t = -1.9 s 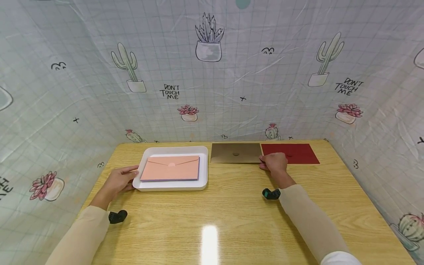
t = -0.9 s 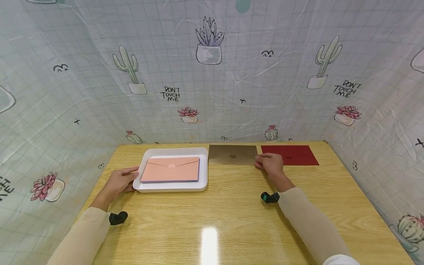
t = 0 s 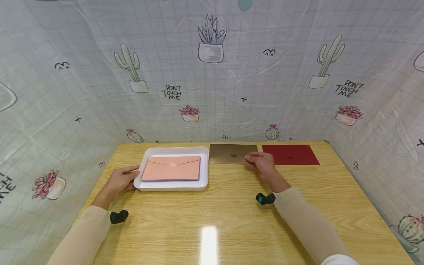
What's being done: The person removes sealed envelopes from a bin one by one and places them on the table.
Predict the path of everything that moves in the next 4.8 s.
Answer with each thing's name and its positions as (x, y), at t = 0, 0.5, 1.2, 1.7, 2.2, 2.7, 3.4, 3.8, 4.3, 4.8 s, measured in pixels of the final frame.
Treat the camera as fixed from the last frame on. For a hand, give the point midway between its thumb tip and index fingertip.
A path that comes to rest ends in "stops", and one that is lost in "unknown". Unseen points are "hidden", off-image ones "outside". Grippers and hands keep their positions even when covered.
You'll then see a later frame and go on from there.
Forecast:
right hand: (246, 156) (241, 157) (235, 158) (229, 159) (221, 161) (216, 163) (205, 164) (202, 165) (197, 163) (195, 157)

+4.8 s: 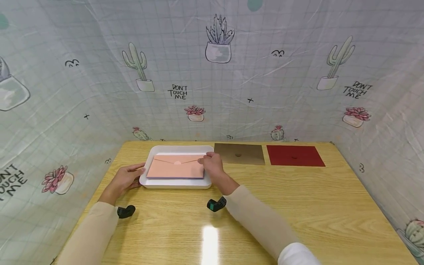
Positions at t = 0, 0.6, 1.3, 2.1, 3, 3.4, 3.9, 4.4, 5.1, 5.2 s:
pink envelope: (176, 166) (176, 166) (176, 165) (175, 161) (177, 160) (179, 160) (181, 159) (184, 158) (188, 158) (188, 158)
right hand: (201, 157) (201, 159) (199, 160) (198, 157) (201, 157) (204, 157) (206, 156) (209, 155) (213, 155) (213, 155)

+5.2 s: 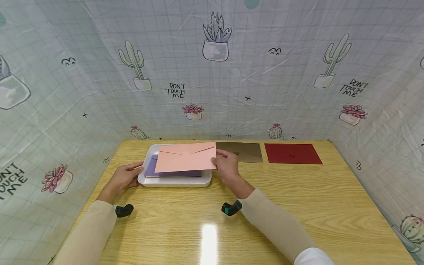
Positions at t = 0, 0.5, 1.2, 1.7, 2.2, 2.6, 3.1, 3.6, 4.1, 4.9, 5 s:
pink envelope: (187, 157) (191, 158) (196, 158) (199, 158) (204, 158) (207, 159) (211, 159) (214, 159) (219, 159) (228, 159) (228, 159)
right hand: (211, 154) (216, 154) (221, 155) (224, 155) (230, 155) (233, 155) (236, 156) (240, 156) (245, 156) (255, 157) (256, 157)

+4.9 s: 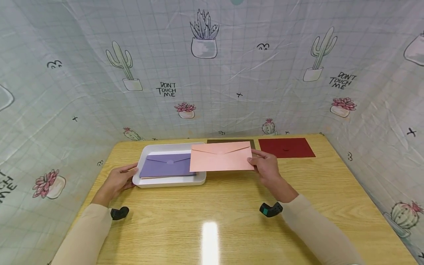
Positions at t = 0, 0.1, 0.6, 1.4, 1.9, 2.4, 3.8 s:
pink envelope: (221, 157) (222, 157) (225, 157) (233, 158) (239, 157) (245, 156) (263, 155)
right hand: (249, 154) (249, 154) (253, 154) (260, 155) (266, 155) (273, 154) (290, 152)

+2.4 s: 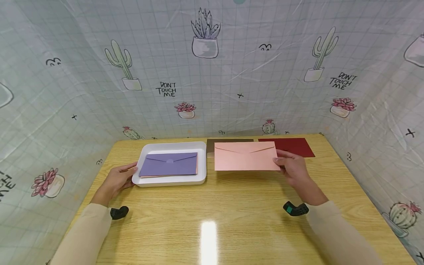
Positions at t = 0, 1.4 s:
pink envelope: (246, 156) (264, 156)
right hand: (274, 154) (290, 153)

